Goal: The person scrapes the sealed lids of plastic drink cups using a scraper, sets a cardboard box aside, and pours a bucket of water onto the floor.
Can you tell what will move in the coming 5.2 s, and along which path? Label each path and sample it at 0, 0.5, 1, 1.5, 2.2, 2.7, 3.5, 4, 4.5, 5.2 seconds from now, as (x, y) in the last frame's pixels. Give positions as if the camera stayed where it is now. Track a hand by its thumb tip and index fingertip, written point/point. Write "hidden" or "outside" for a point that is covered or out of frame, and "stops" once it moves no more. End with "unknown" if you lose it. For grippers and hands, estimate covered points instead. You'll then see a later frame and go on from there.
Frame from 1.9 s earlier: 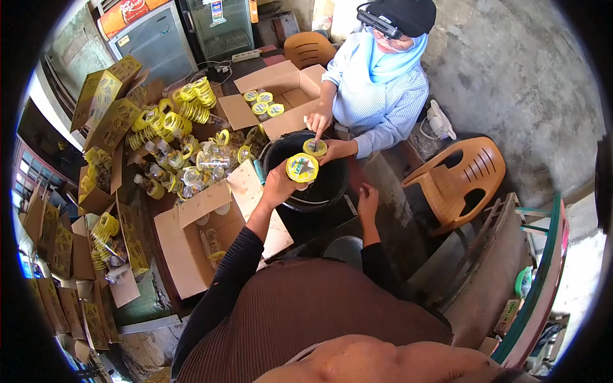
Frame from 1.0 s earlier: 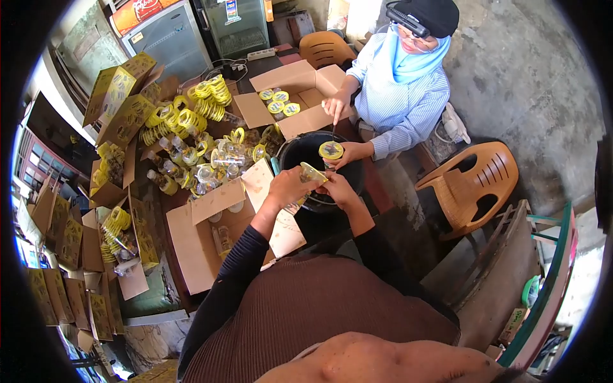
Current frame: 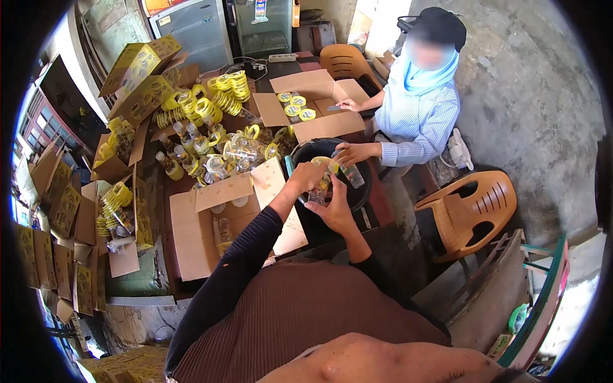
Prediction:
clear plastic drink cup with yellow lid: (321, 182) (335, 185) (341, 194) (335, 198) (331, 189) (317, 189) (314, 184) (295, 155) (191, 164) hidden
left hand: (323, 172)/(325, 163) (324, 173)/(320, 176) (235, 210)/(234, 209) (236, 248)/(233, 246) (242, 252)/(239, 250) (226, 240)/(223, 235) (238, 240)/(231, 226) (240, 238)/(234, 229) (239, 238)/(234, 226) (222, 226)/(230, 217)
right hand: (311, 198)/(334, 171) (343, 190)/(347, 178) (348, 193)/(354, 184) (345, 193)/(350, 185) (341, 184)/(350, 177) (327, 187)/(335, 179) (321, 186)/(331, 177) (302, 160)/(311, 150) (200, 168)/(198, 157) (265, 219)/(264, 211)

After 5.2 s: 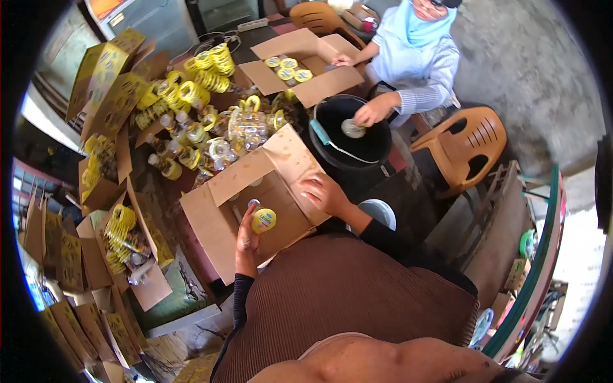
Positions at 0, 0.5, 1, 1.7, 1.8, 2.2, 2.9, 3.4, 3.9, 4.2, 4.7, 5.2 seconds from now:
clear plastic drink cup with yellow lid: (262, 218) (280, 203) (294, 196) (367, 137) (374, 133) (366, 135) (368, 140) (369, 142) stops
thin metal scraper blade: hidden (384, 169) (379, 167) (397, 161) (403, 159) (388, 159) (403, 151) (376, 141) (374, 142) (384, 138) (377, 140) (372, 141)
left hand: (251, 212)/(255, 200) (268, 201)/(280, 193) (304, 204)/(296, 189) (376, 146)/(366, 129) (385, 142)/(372, 124) (379, 139)/(365, 129) (379, 146)/(365, 134) (378, 147)/(365, 136) (373, 149)/(361, 136) (379, 149)/(367, 136) (374, 152)/(364, 136) (372, 153)/(366, 137)
right hand: (306, 191)/(303, 184) (381, 177)/(384, 174) (387, 169)/(390, 167) (404, 166)/(404, 163) (411, 164)/(411, 157) (404, 166)/(400, 157) (412, 156)/(412, 152) (393, 144)/(389, 136) (394, 146)/(387, 141) (406, 138)/(398, 134) (391, 141)/(384, 136) (388, 144)/(381, 140)

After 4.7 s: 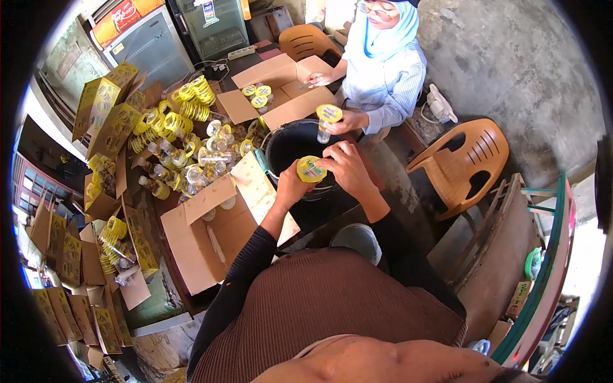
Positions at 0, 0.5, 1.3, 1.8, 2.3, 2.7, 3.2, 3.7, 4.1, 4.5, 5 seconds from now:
clear plastic drink cup with yellow lid: (311, 169) (312, 170) (309, 168) (313, 161) (322, 158) (324, 160) (326, 161) (324, 167) (326, 174) stops
thin metal scraper blade: (315, 165) (314, 166) (359, 191) (355, 193) (349, 195) stops
left hand: (319, 177)/(308, 161) (317, 178)/(310, 162) (322, 171)/(311, 160) (322, 157)/(315, 151) (316, 151)/(309, 156) (310, 167)/(306, 154) (313, 165)/(305, 153) stops
right hand: (327, 166)/(319, 161) (327, 168)/(321, 164) (363, 192)/(363, 189) (330, 175)/(337, 154) (329, 167)/(331, 149) (323, 164)/(333, 147) (325, 156)/(333, 138) (327, 163)/(333, 144) (326, 167)/(330, 146) (328, 168)/(334, 148) (329, 171)/(336, 153)

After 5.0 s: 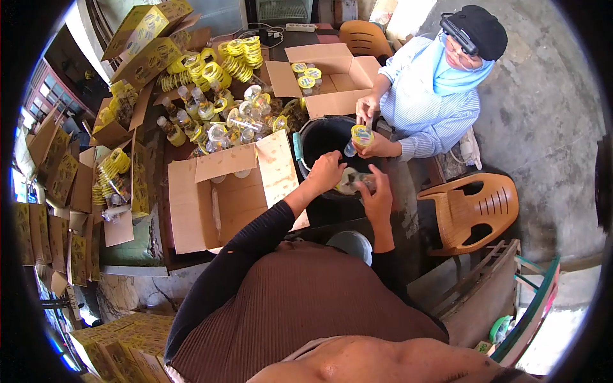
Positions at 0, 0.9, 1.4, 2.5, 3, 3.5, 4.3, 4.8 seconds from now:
clear plastic drink cup with yellow lid: (354, 182) (351, 174) (279, 126) hidden hidden hidden hidden hidden
clear plastic drink cup with yellow lid: (241, 173) (241, 173) hidden (238, 179) (241, 174) (247, 207) (242, 200) (263, 187)
left hand: (345, 163)/(339, 157) (271, 176)/(270, 165) (222, 186)/(222, 179) (244, 178)/(240, 170) (244, 168)/(237, 160) (245, 203)/(239, 193) (230, 203)/(233, 202) (251, 203)/(255, 181)
right hand: (361, 180)/(374, 165) (354, 179)/(366, 165) (287, 139)/(300, 122) (269, 187)/(268, 177) (305, 209)/(303, 202) (364, 213)/(365, 208) (369, 210)/(374, 209) (372, 210)/(375, 211)

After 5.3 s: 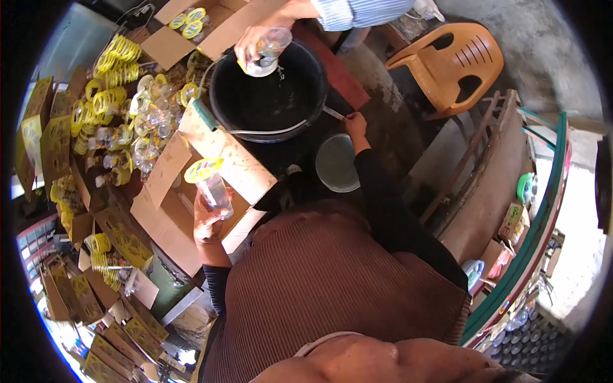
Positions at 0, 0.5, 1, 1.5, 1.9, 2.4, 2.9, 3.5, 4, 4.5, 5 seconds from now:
clear plastic drink cup with yellow lid: (211, 186) (218, 173) (247, 130) (274, 96) (276, 97) (283, 95) (276, 91) (284, 94) (284, 89) (282, 90) (281, 96)
thin metal scraper blade: (334, 114) (335, 125) (337, 138) (330, 139) (341, 137) (353, 106) (300, 63) (292, 65) (275, 87) (278, 97) (296, 99)
left hand: (226, 209)/(215, 177) (232, 196)/(224, 161) (262, 160)/(254, 122) (297, 118)/(291, 89) (293, 111)/(278, 86) (295, 112)/(275, 86) (290, 115)/(263, 87) (298, 114)/(271, 90) (298, 112)/(271, 88) (299, 111)/(270, 84) (294, 110)/(272, 85)
right hand: (344, 115)/(349, 114) (340, 130)/(341, 131) (341, 136)/(339, 136) (336, 137)/(335, 137) (348, 140)/(347, 138) (358, 114)/(359, 109) (306, 79)/(306, 72) (304, 79)/(304, 72) (293, 98)/(292, 92) (302, 104)/(301, 99) (320, 100)/(321, 93)

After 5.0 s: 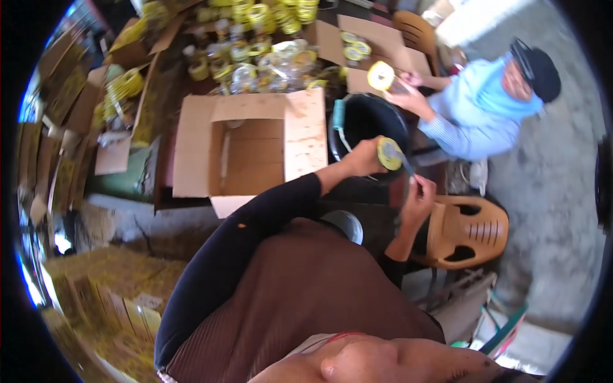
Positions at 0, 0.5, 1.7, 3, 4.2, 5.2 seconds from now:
clear plastic drink cup with yellow lid: (388, 154) (386, 157) (385, 155) (384, 155) (374, 162) (377, 153)
thin metal scraper blade: (405, 164) (402, 161) (404, 165) (400, 154) (421, 188) (409, 192)
left hand: (386, 169)/(389, 144) (384, 170)/(391, 147) (386, 170)/(391, 147) (385, 169)/(391, 147) (396, 157)/(380, 145) (368, 158)/(375, 140)
right hand: (413, 176)/(416, 173) (410, 174)/(412, 166) (420, 176)/(418, 169) (409, 159)/(406, 155) (428, 195)/(429, 192) (417, 196)/(417, 193)

